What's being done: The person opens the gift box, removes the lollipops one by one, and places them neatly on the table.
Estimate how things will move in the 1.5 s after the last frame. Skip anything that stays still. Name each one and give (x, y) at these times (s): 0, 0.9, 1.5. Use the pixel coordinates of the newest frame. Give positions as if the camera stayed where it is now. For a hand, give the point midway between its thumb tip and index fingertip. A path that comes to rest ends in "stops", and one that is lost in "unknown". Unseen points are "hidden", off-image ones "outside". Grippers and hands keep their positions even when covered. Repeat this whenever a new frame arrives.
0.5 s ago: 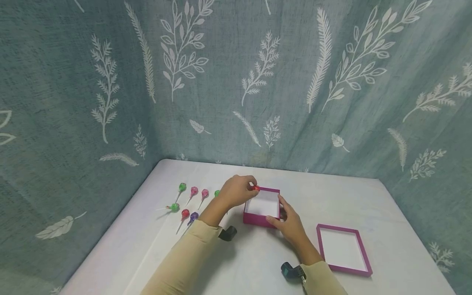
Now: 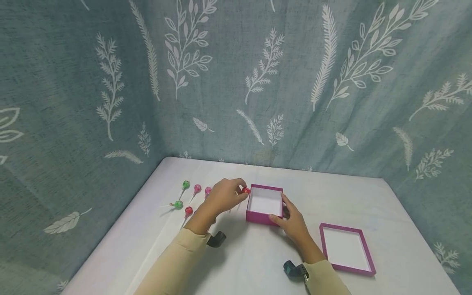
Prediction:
red lollipop: (246, 191) (229, 215) (228, 220)
left hand: (241, 191) (224, 215) (223, 219)

